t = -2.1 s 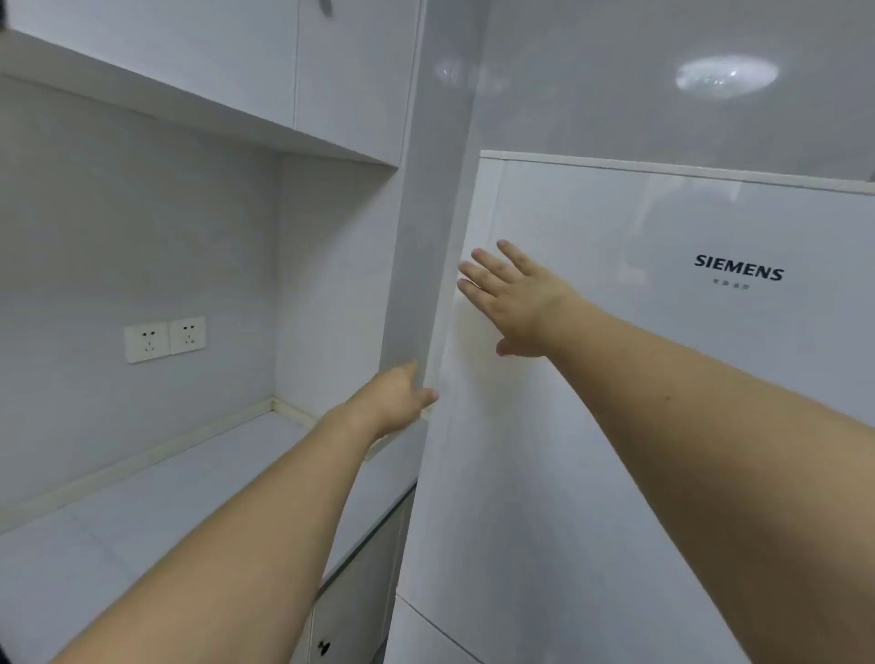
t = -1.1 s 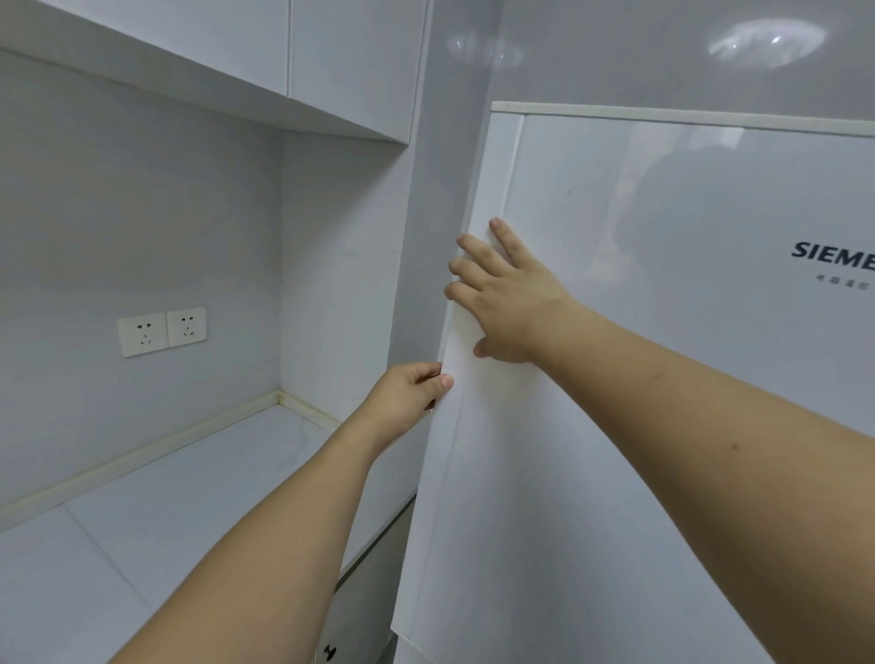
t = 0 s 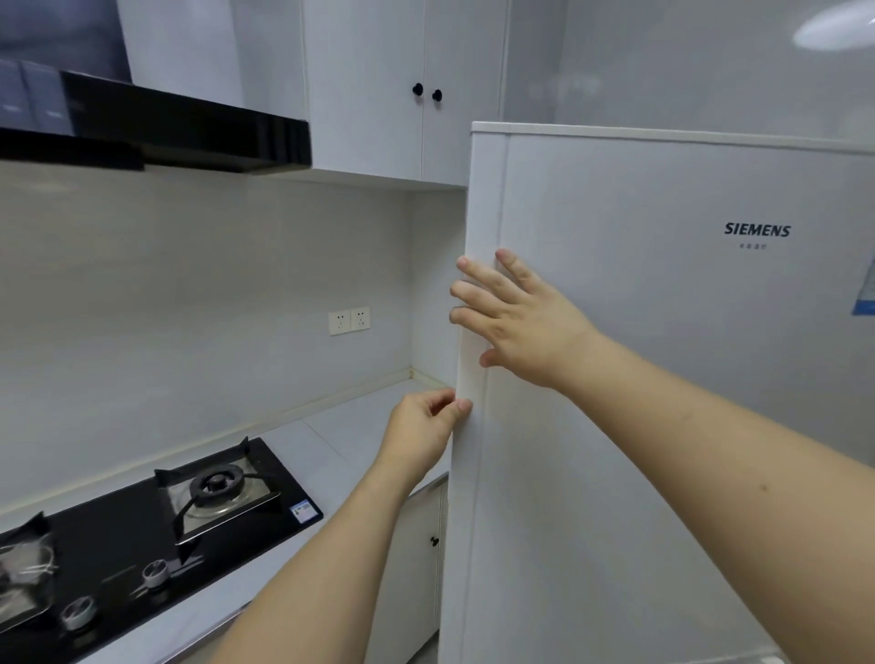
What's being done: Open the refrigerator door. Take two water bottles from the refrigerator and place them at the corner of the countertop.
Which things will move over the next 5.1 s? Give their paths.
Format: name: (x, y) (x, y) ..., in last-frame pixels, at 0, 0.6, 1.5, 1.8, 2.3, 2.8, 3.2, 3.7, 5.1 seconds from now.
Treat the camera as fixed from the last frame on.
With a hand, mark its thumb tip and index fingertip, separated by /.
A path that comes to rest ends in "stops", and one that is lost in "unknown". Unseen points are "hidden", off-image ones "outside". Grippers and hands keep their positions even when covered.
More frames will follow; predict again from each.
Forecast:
white refrigerator door: (656, 411) (790, 483) outside outside outside stops
left hand: (464, 399)/(476, 401) (533, 501)/(523, 518) outside outside (248, 609)/(215, 516) (290, 432)/(284, 394) (373, 374)/(370, 349) (506, 355)/(512, 339) (637, 295)/(640, 295)
right hand: (488, 353)/(467, 302) (557, 422)/(524, 349) outside unknown

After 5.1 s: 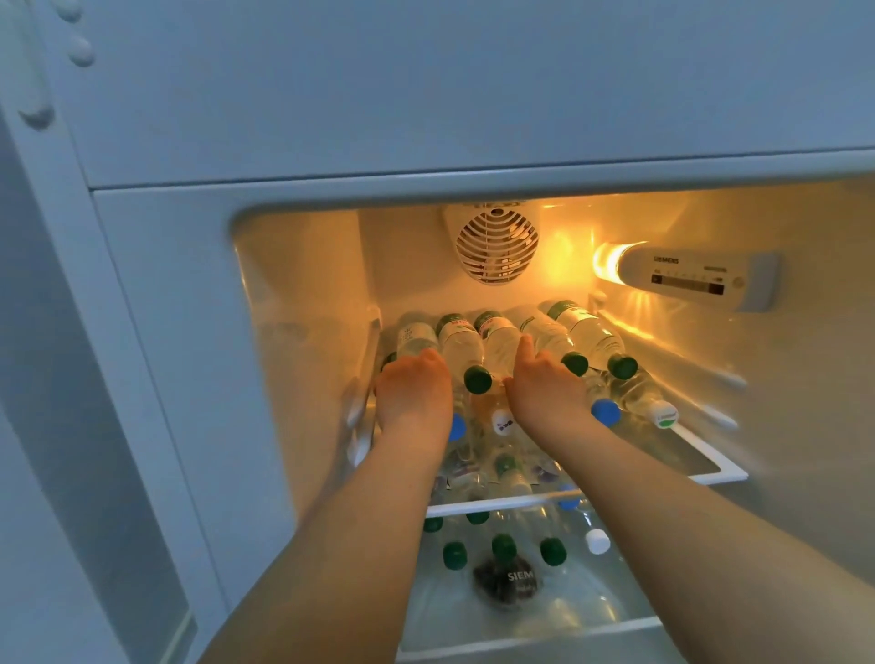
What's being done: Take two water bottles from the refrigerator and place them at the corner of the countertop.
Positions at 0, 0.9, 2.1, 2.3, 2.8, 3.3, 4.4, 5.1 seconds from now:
pale blue water bottle: (417, 345) (443, 449) hidden hidden hidden hidden hidden hidden
green-capped bottle with green and white label: (502, 345) (574, 412) hidden hidden hidden hidden hidden hidden
left hand: (422, 371)/(424, 367) (402, 408)/(403, 380) unknown
right hand: (516, 374)/(528, 331) (604, 390)/(623, 355) unknown

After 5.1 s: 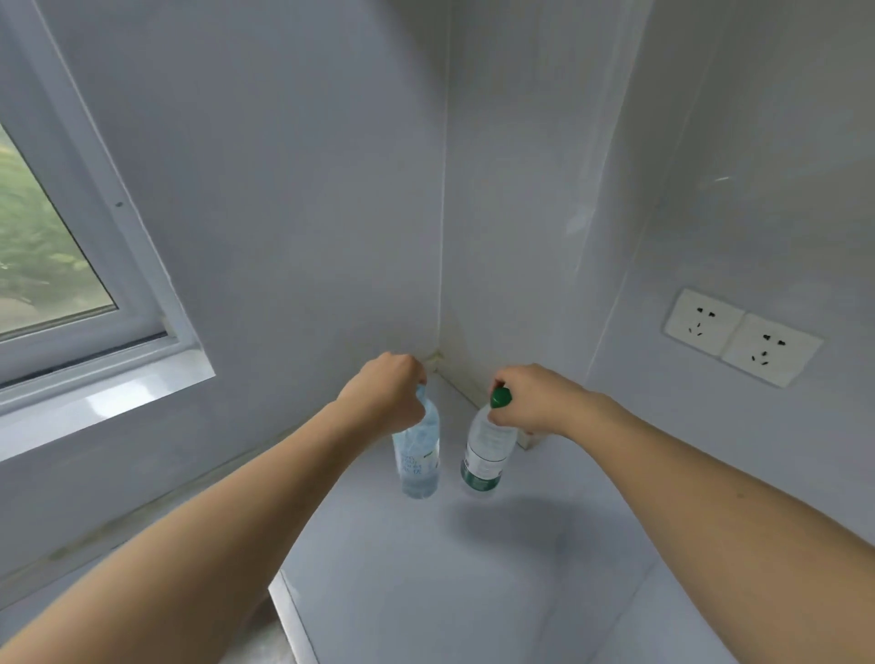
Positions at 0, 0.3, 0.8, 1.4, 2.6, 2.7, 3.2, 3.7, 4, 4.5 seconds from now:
pale blue water bottle: (417, 445) (402, 406) (412, 370) (411, 368) (409, 365) (409, 365) (409, 365) hidden hidden hidden
green-capped bottle with green and white label: (488, 442) (458, 390) (440, 353) (435, 342) (439, 351) (439, 351) (439, 351) hidden hidden hidden
left hand: (408, 399)/(421, 391) (389, 369)/(401, 366) (400, 337)/(408, 335) (405, 329)/(408, 326) (579, 344)/(574, 307) (640, 365)/(638, 324) outside unknown
right hand: (494, 412)/(496, 401) (463, 367)/(462, 359) (444, 336)/(443, 332) (437, 319)/(439, 316) (638, 382)/(653, 339) (716, 412)/(729, 363) outside unknown

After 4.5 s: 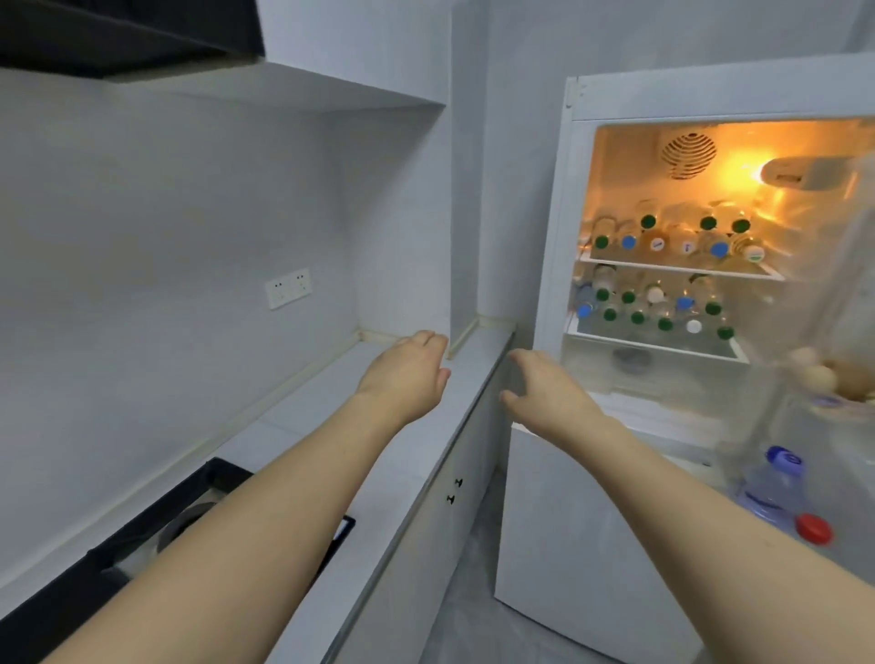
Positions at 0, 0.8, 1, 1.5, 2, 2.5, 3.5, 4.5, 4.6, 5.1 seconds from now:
green-capped bottle with mountain logo label: (648, 215) (648, 215) (648, 215) (648, 215) (649, 209) (649, 212) (581, 250) (376, 501) (349, 538) outside
clear ribbed bottle with green cap: (704, 216) (704, 216) (704, 216) (704, 216) (698, 215) (698, 216) (652, 237) (432, 466) (406, 492) outside
left hand: (443, 365)/(438, 340) (591, 254)/(592, 247) (619, 238)/(620, 232) (651, 223)/(642, 212) (656, 222)/(642, 217) (653, 223)/(640, 217) (600, 201)/(581, 207) (364, 458)/(343, 480) (330, 494)/(311, 519) outside
right hand: (508, 390)/(511, 350) (626, 269)/(633, 252) (660, 248)/(668, 232) (688, 225)/(705, 210) (697, 221)/(713, 206) (694, 219)/(711, 214) (662, 181)/(676, 185) (420, 435)/(429, 428) (391, 462)/(399, 451) outside

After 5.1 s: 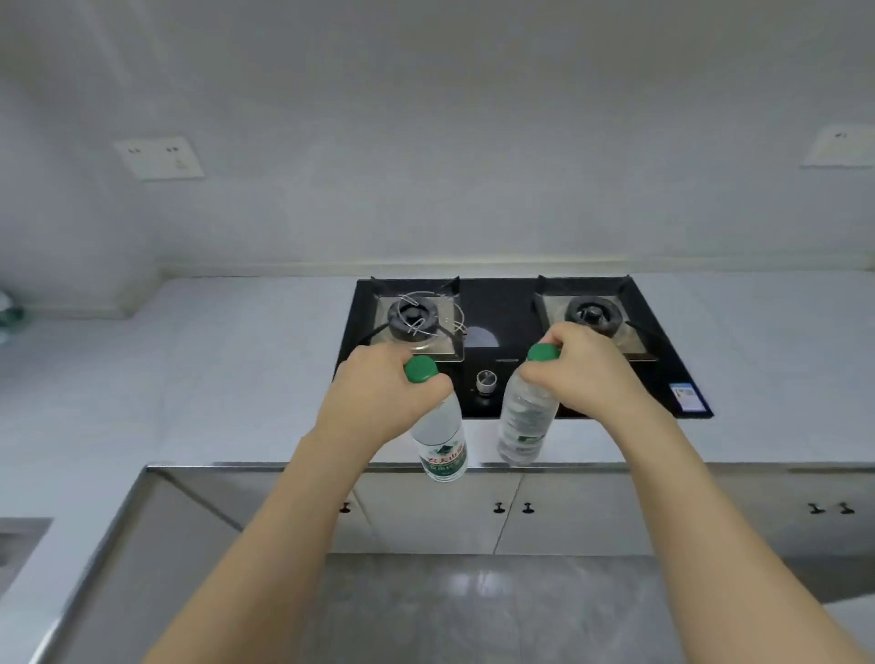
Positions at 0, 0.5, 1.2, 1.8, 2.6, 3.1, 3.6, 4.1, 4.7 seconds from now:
green-capped bottle with mountain logo label: (437, 429) (120, 463) (67, 340) outside outside outside outside outside outside
clear ribbed bottle with green cap: (528, 411) (218, 400) (131, 300) outside outside stops
left hand: (438, 375)/(405, 390) (100, 398)/(37, 423) (25, 297)/outside outside outside outside outside outside (135, 244)/(134, 225)
right hand: (523, 370)/(539, 361) (204, 351)/(228, 342) (111, 277)/(123, 269) outside outside outside outside outside (167, 246)/(177, 219)

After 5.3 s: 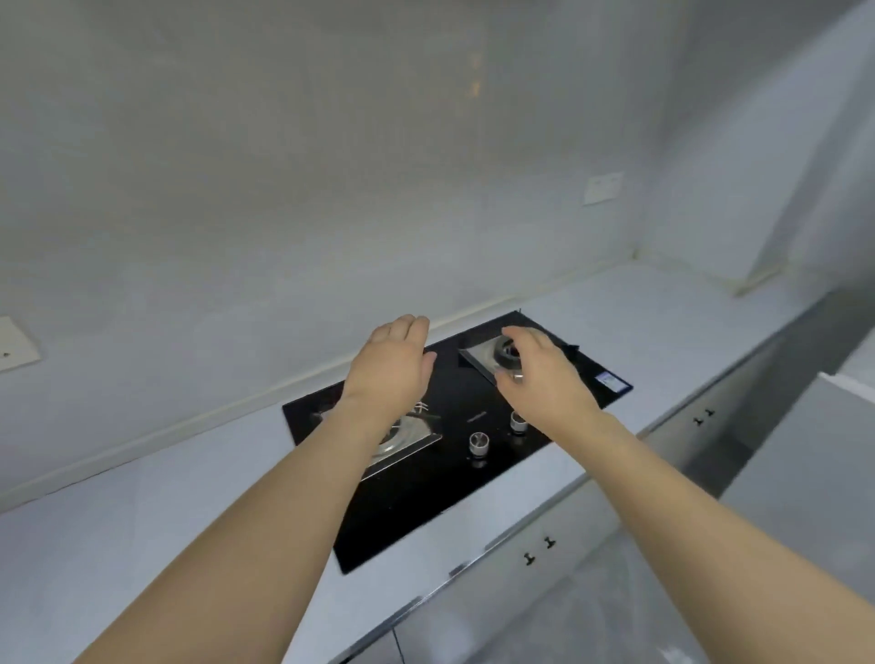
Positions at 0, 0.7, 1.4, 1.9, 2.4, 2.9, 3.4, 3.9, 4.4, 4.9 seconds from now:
left hand: (429, 348)/(422, 315) (713, 300)/(712, 276) outside outside outside outside outside outside outside outside
right hand: (501, 367)/(506, 324) (782, 340)/(794, 308) outside outside outside outside outside outside outside outside

